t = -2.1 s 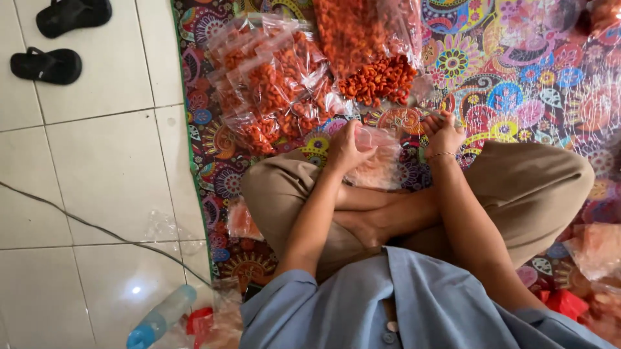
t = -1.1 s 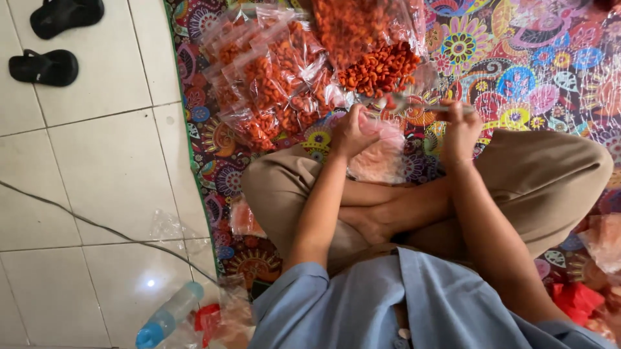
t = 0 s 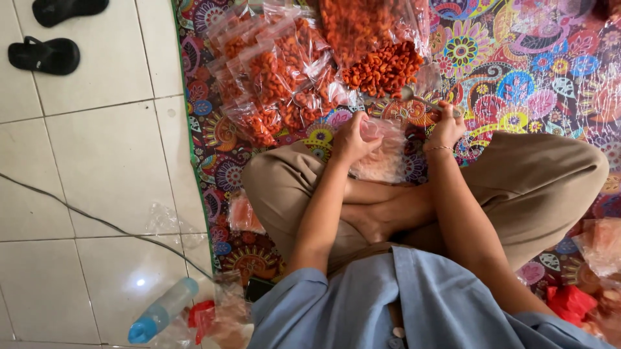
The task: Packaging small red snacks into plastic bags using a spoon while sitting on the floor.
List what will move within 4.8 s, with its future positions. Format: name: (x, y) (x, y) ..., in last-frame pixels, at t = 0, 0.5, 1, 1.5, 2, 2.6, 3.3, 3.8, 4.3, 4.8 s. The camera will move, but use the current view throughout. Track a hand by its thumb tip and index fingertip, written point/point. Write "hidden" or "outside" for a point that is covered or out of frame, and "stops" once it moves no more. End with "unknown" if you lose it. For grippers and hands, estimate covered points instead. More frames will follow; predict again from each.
metal spoon: (423, 100) (423, 99) (390, 126) (414, 101) (412, 106) (398, 118) (394, 101) (407, 108) (436, 95) (428, 100)
right hand: (450, 104)/(443, 103) (454, 104)/(445, 103) (417, 121)/(410, 129) (440, 101)/(434, 102) (441, 106)/(433, 106) (425, 114)/(415, 120) (422, 100)/(414, 102) (442, 104)/(432, 106) (455, 97)/(449, 96) (450, 101)/(445, 101)

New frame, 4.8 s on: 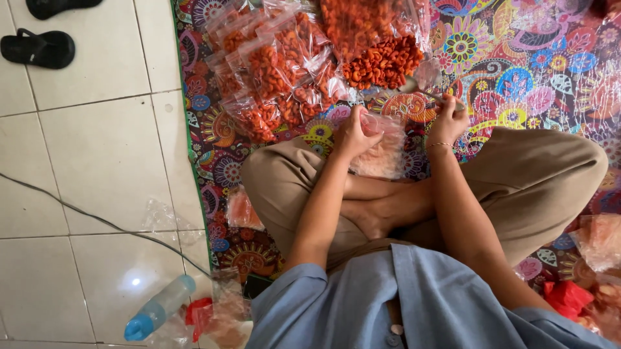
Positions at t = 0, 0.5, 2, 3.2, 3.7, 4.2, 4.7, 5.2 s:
metal spoon: (429, 94) (418, 106) (409, 115) (415, 98) (417, 98) (414, 94) (419, 98) (395, 123)
right hand: (451, 96)/(445, 95) (451, 103)/(443, 105) (438, 109)/(431, 112) (443, 98)/(436, 99) (440, 102)/(434, 100) (435, 98)/(432, 98) (436, 103)/(430, 101) (425, 119)/(417, 123)

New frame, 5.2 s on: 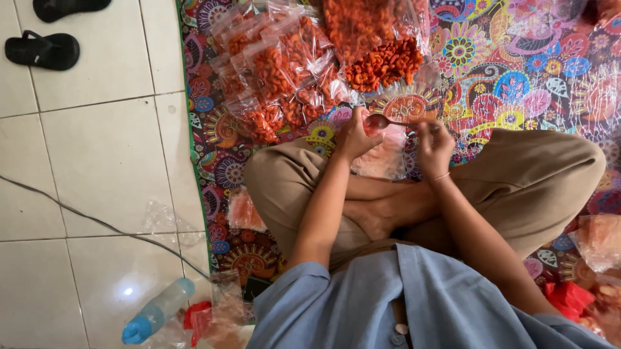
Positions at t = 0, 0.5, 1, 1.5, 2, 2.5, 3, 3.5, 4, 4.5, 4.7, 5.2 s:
metal spoon: (398, 123) (431, 89) (411, 91) (408, 95) (413, 94) (394, 95) (398, 96) (389, 99) (389, 92) (415, 94) (414, 88) (410, 91)
small clear zip bag with red snacks: (371, 127) (355, 126) (360, 120) (358, 118) (358, 121) (358, 119) (358, 121) (358, 121) (358, 121) (359, 122) stops
left hand: (385, 137)/(368, 115) (375, 134)/(356, 114) (373, 131)/(356, 107) (370, 132)/(355, 107) (372, 132)/(355, 109) (372, 132)/(354, 110) (371, 131)/(353, 109) (369, 135)/(354, 113) stops
right hand: (427, 119)/(420, 123) (451, 92)/(446, 90) (435, 90)/(430, 91) (442, 88)/(432, 90) (441, 86)/(433, 88) (416, 92)/(411, 93) (427, 86)/(422, 88) (414, 91)/(409, 96) (417, 87)/(415, 90) (438, 85)/(433, 87) (440, 85)/(435, 87) (433, 88)/(429, 88)

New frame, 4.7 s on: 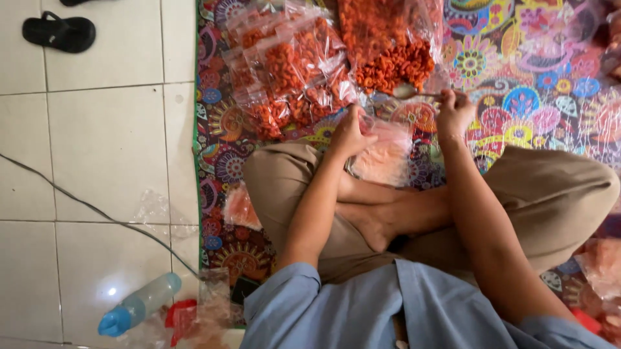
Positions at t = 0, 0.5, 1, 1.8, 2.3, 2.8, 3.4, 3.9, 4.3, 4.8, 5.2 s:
metal spoon: (423, 94) (423, 97) (406, 110) (418, 99) stops
small clear zip bag with red snacks: (366, 124) (366, 128) (362, 122) (379, 119) (385, 121) (388, 125) (384, 135) (384, 138) (385, 141) (387, 150) (383, 132)
left hand: (378, 141)/(365, 117) (377, 141)/(364, 117) (379, 138)/(363, 115) (401, 138)/(376, 100) (390, 139)/(385, 115) (391, 127)/(391, 121) (382, 119)/(381, 123) (382, 122)/(383, 121) (384, 125)/(385, 124) (390, 131)/(395, 128) (376, 116)/(378, 119)
right hand: (449, 93)/(445, 95) (442, 97)/(437, 97) (422, 101)/(417, 106) (395, 124)/(390, 114) (401, 110)/(400, 104) (405, 106)/(402, 107) (396, 114)/(398, 112) (395, 117)/(397, 114) (392, 123)/(396, 119) (390, 127)/(394, 126) (394, 122)/(397, 122)

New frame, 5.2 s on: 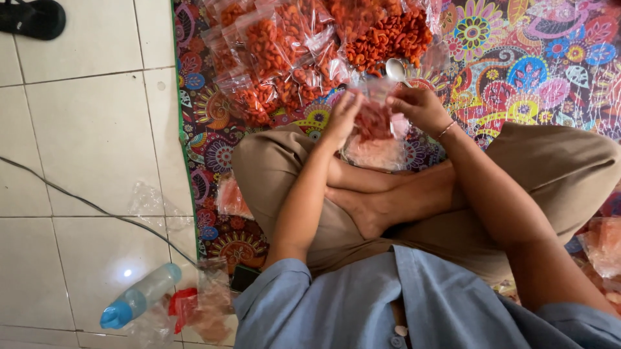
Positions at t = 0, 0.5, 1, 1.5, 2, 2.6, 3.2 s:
small clear zip bag with red snacks: (374, 112) (375, 111) (293, 86) (292, 94) stops
empty clear zip bag: hidden hidden (374, 133) (376, 117) (386, 117) (399, 75) (377, 128)
stack of empty zip bags: (375, 150) (375, 150) (375, 150) (375, 150) (378, 138) (388, 142) (382, 150)
left hand: (364, 96)/(367, 99) (374, 111)/(362, 97) (300, 109)/(279, 83) (363, 126)/(363, 104) (369, 131)/(372, 118) (378, 135)/(376, 114) (369, 115)/(369, 115)
right hand: (385, 102)/(389, 101) (386, 114)/(386, 108) (387, 110)/(385, 105) (389, 127)/(393, 116) (403, 100)/(406, 105) (430, 68)/(424, 70) (384, 106)/(384, 102)

